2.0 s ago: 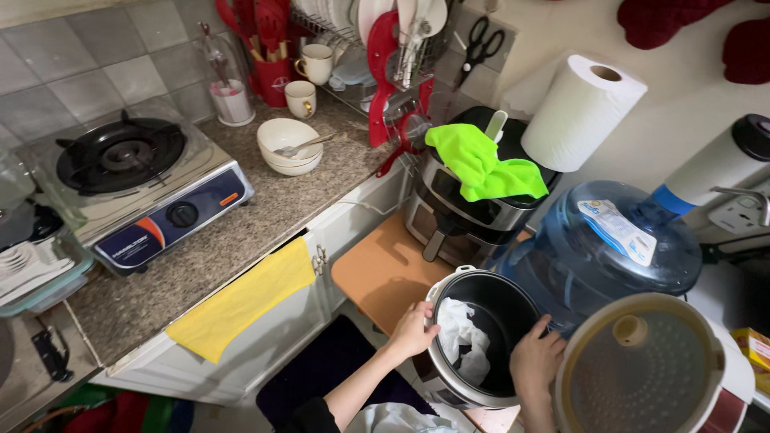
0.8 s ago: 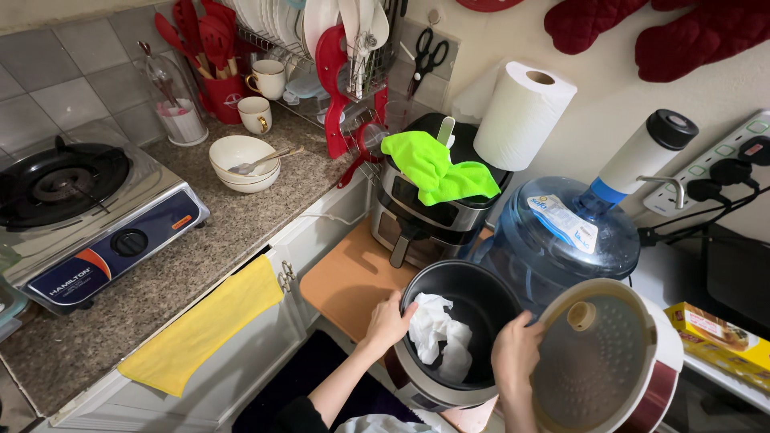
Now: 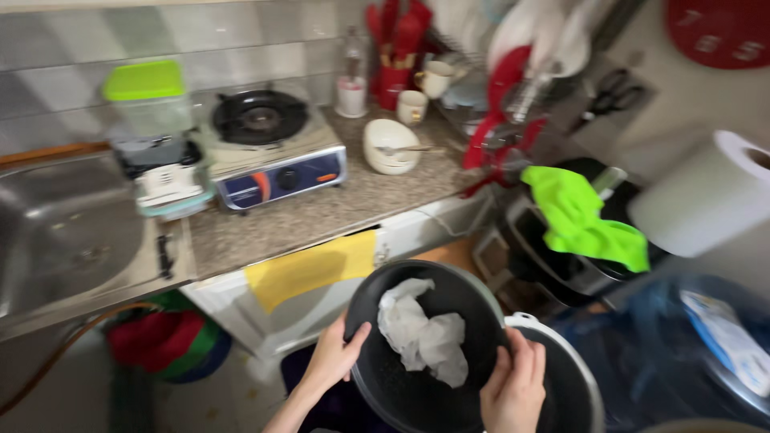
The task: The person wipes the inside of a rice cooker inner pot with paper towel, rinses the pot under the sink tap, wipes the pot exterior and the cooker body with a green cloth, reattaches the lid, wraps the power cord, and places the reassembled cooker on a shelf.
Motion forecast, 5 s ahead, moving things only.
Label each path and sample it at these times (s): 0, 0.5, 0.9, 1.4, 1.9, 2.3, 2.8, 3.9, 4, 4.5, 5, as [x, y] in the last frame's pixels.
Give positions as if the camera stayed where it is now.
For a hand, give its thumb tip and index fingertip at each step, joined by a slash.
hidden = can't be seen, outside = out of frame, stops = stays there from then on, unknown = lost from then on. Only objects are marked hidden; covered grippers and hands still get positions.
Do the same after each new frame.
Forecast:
rice cooker inner pot: [426, 349] [169, 318] [22, 265] outside outside outside outside [77, 238] [75, 237] [200, 222] [200, 222]
crumpled white paper towel: [421, 333] [421, 333] [421, 333] [421, 333] outside outside [142, 128] [92, 176] [87, 173] outside outside
left hand: [369, 324]/[363, 301] [102, 357]/[99, 340] outside outside outside outside outside [19, 260]/[20, 264] [13, 263]/[18, 267] outside outside
right hand: [506, 347]/[512, 330] [234, 256]/[225, 234] [96, 230]/[71, 204] outside/[2, 180] outside outside [133, 157]/[116, 130] [95, 184]/[85, 170] [86, 181]/[80, 170] outside outside

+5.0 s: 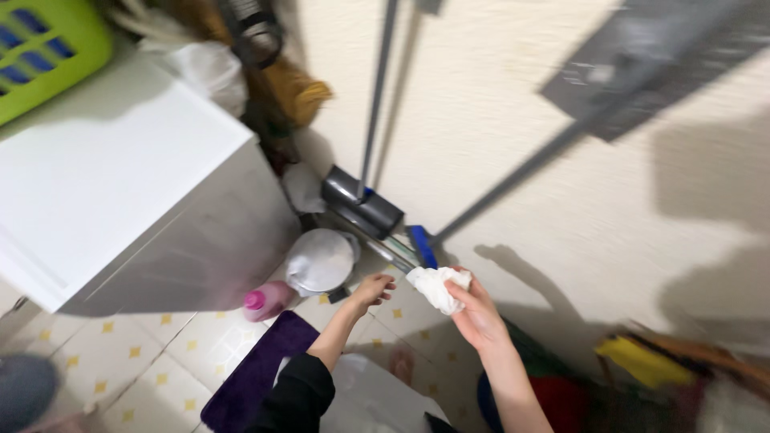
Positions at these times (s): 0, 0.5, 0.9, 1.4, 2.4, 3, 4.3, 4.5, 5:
crumpled white paper towel: [438, 287] [275, 264] [277, 273] [266, 259] hidden hidden hidden hidden hidden
round metal trash bin lid: [321, 259] [321, 259] [321, 259] [253, 226] hidden hidden hidden hidden hidden
left hand: [391, 276]/[396, 279] [252, 285]/[255, 287] [235, 276]/[238, 278] [235, 245]/[235, 249] [632, 420]/[635, 424] outside outside outside outside
right hand: [451, 282]/[451, 268] [289, 260]/[293, 254] [289, 273]/[297, 265] [277, 258]/[290, 244] outside outside outside outside outside

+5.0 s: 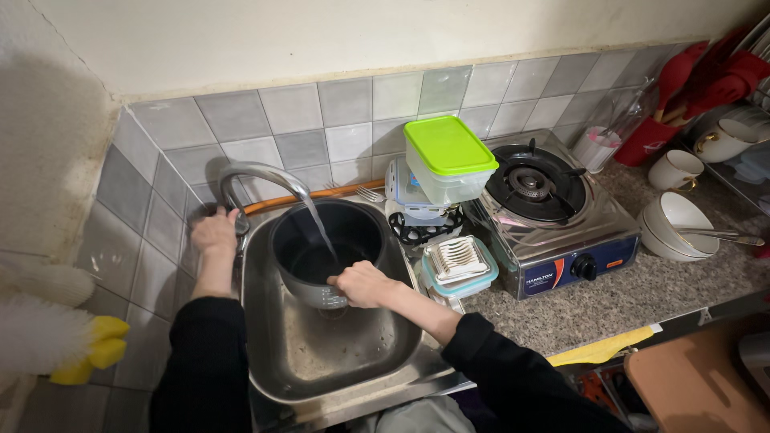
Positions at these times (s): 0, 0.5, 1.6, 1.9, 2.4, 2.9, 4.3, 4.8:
rice cooker inner pot: [327, 251] [324, 258] [326, 264] [332, 276] [326, 265] [334, 264] [316, 251] [318, 246]
chrome tap lever: [231, 219] [204, 230] stops
left hand: [238, 208]/[222, 209] [281, 275]/[281, 261] [276, 261]/[270, 224] [282, 270]/[280, 236] [278, 260]/[272, 229] [285, 263]/[283, 229] [315, 284]/[336, 254] [252, 270]/[264, 251]
right hand: [345, 296]/[335, 287] [337, 313]/[331, 305] [293, 329]/[283, 324] [330, 240]/[307, 240] [321, 323]/[318, 310] [278, 308]/[271, 309] [370, 240]/[352, 232] [382, 244]/[364, 242]

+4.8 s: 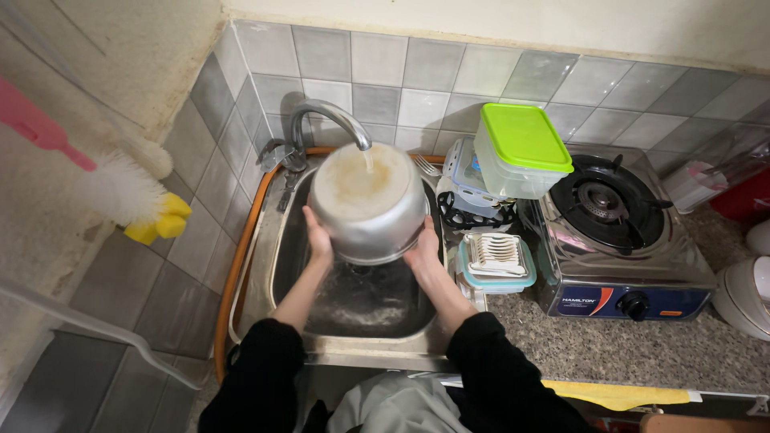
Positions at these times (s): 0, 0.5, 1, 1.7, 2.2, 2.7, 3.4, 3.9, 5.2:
rice cooker inner pot: [367, 202] [371, 241] [378, 210] [357, 214] [382, 221] [359, 223] [373, 218] [334, 211] [365, 233]
left hand: [304, 207]/[317, 194] [374, 192]/[373, 194] [331, 215]/[327, 198] [400, 228]/[407, 203] [327, 193]/[342, 191] [408, 215]/[410, 202] [395, 213]/[390, 181] [324, 217]/[336, 181] [315, 226]/[323, 189]
right hand: [428, 219]/[410, 212] [412, 217]/[408, 223] [440, 220]/[423, 216] [420, 208]/[406, 209] [446, 223]/[429, 220] [419, 213]/[406, 222] [428, 206]/[417, 211] [375, 159]/[352, 170] [355, 186]/[356, 186]

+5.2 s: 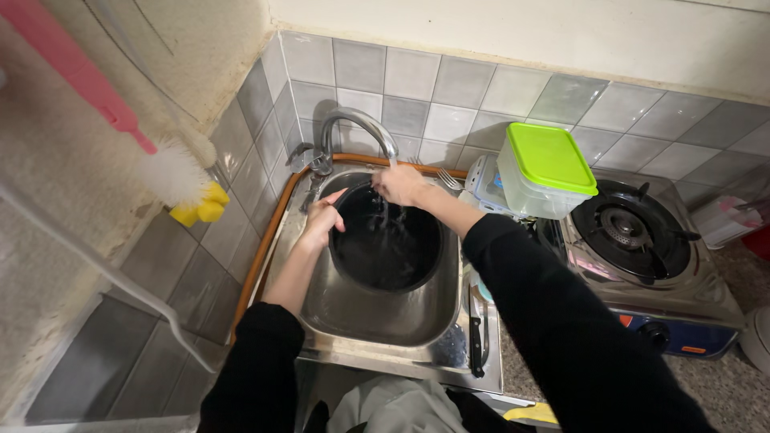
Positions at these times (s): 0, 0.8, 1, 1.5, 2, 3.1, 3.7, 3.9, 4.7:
rice cooker inner pot: [385, 236] [379, 223] [374, 242] [379, 226] [380, 228] [374, 228] [382, 223] [375, 224] [366, 220]
left hand: [338, 225]/[349, 190] [336, 206]/[358, 175] [337, 215]/[361, 186] [338, 207]/[358, 175] [330, 212]/[336, 183] [365, 271]/[367, 266] [336, 204]/[337, 189] [343, 181]/[344, 170] [300, 178]/[300, 171]
right hand: [380, 190]/[381, 190] [330, 249]/[321, 249] [388, 259]/[383, 249] [332, 248]/[328, 244] [408, 208]/[391, 191] [362, 267]/[348, 247] [432, 233]/[444, 219] [413, 249]/[425, 236] [408, 235]/[416, 223]

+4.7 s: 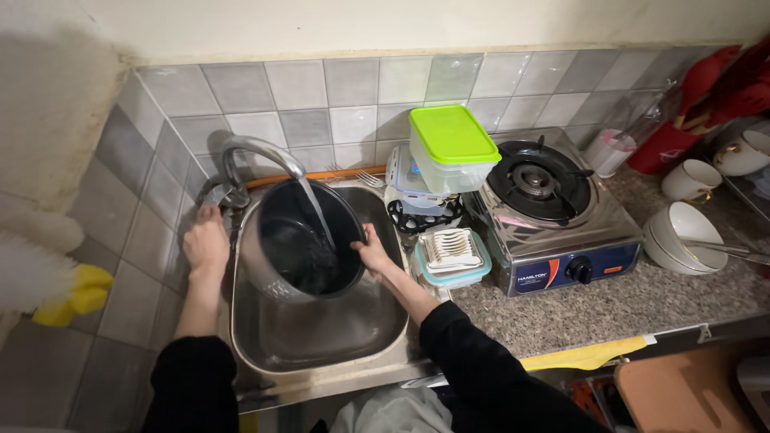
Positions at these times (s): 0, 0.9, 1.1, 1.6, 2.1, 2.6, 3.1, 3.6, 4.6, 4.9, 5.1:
rice cooker inner pot: [302, 241] [318, 224] [311, 224] [306, 254] [317, 254] [314, 274] [292, 245] [387, 321] outside outside outside
left hand: [216, 218]/[214, 209] [322, 297]/[329, 295] [335, 289]/[344, 288] [288, 259]/[304, 253] [270, 276]/[291, 271] [280, 277]/[289, 269] [224, 254]/[240, 250] [321, 308]/[312, 307] outside/[701, 418] outside/[759, 398] outside
right hand: [351, 243]/[355, 228] [353, 224]/[335, 189] [344, 238]/[318, 212] [345, 271]/[313, 271] [352, 285]/[325, 289] [365, 297]/[340, 300] [394, 320]/[373, 288] [513, 363]/[493, 336] outside outside outside

